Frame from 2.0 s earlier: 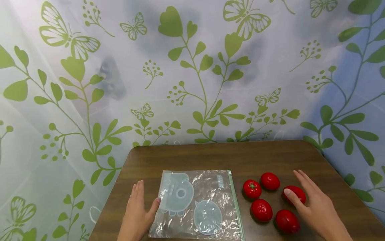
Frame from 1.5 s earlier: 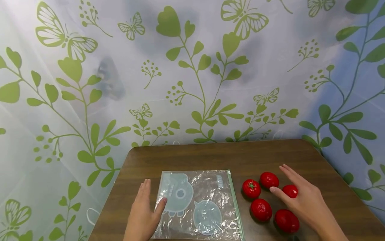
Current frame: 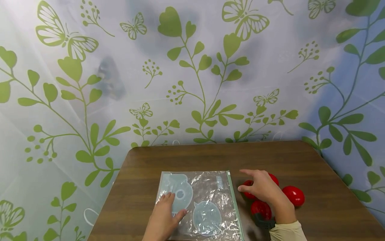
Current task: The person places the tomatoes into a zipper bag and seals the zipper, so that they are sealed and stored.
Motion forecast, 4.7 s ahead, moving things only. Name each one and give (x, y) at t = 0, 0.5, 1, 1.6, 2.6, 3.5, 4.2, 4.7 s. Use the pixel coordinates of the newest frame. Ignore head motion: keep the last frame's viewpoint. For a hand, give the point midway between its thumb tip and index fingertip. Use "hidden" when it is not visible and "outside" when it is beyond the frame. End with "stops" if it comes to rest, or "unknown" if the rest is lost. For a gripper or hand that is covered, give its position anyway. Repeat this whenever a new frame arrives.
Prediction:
clear zipper bag with blue cartoon prints: (195, 205) (195, 205) (194, 201) (191, 202) (189, 203) (187, 202) stops
left hand: (183, 204) (187, 212) (187, 211) (181, 209) (180, 209) (177, 209) (189, 202) (210, 208)
right hand: (242, 182) (237, 184) (235, 184) (234, 187) (227, 189) (224, 188) stops

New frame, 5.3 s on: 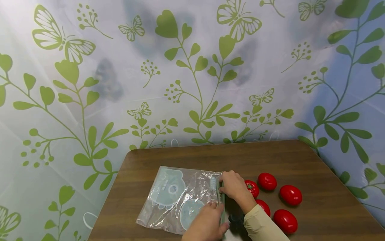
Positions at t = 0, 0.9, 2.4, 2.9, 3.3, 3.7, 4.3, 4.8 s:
left hand: (230, 216) (223, 215) (221, 218) (215, 217) (216, 216) (214, 211) stops

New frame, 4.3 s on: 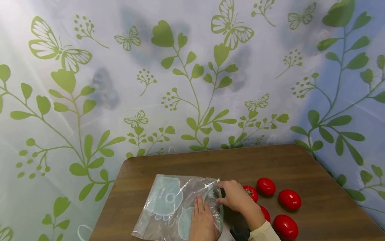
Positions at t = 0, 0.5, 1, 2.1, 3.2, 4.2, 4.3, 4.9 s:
right hand: (218, 195) (225, 196) (250, 198) (297, 216) (298, 227) (296, 226) (296, 226) (299, 226)

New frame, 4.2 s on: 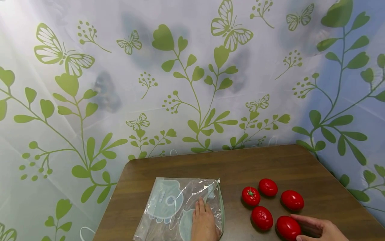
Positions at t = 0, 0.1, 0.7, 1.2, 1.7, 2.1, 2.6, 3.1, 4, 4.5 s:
red oval tomato: (288, 228) (289, 228) (292, 228) (290, 222) (285, 216) (278, 211) (269, 205) (257, 199) (236, 192) (223, 195)
right hand: (299, 227) (299, 227) (303, 227) (300, 221) (295, 215) (289, 211) (279, 205) (265, 199) (243, 191) (229, 194)

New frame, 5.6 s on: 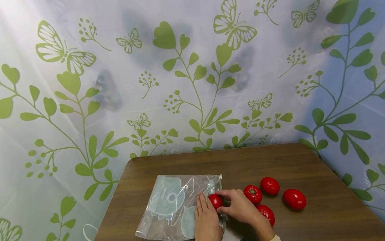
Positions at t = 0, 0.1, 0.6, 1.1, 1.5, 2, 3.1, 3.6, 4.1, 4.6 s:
clear zipper bag with blue cartoon prints: (183, 207) (183, 207) (183, 207) (182, 207) (181, 208) (178, 208) stops
red oval tomato: (215, 202) (214, 201) (214, 202) (205, 203) (198, 204) (193, 208) (190, 210) stops
right hand: (218, 203) (218, 203) (219, 203) (213, 204) (210, 204) (207, 206) (222, 205) (243, 198) (266, 194) (288, 196)

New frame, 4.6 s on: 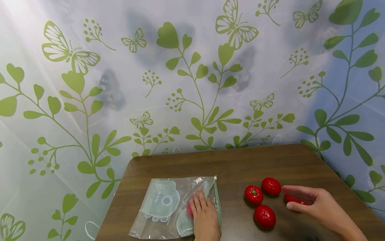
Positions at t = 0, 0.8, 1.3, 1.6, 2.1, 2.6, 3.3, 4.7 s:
red oval tomato: (294, 200) (294, 200) (294, 200) (294, 200) (294, 200) (295, 199) (300, 205) (266, 204)
right hand: (289, 196) (319, 201) (323, 203) (317, 203) (310, 200) (305, 199) (309, 206) (277, 203)

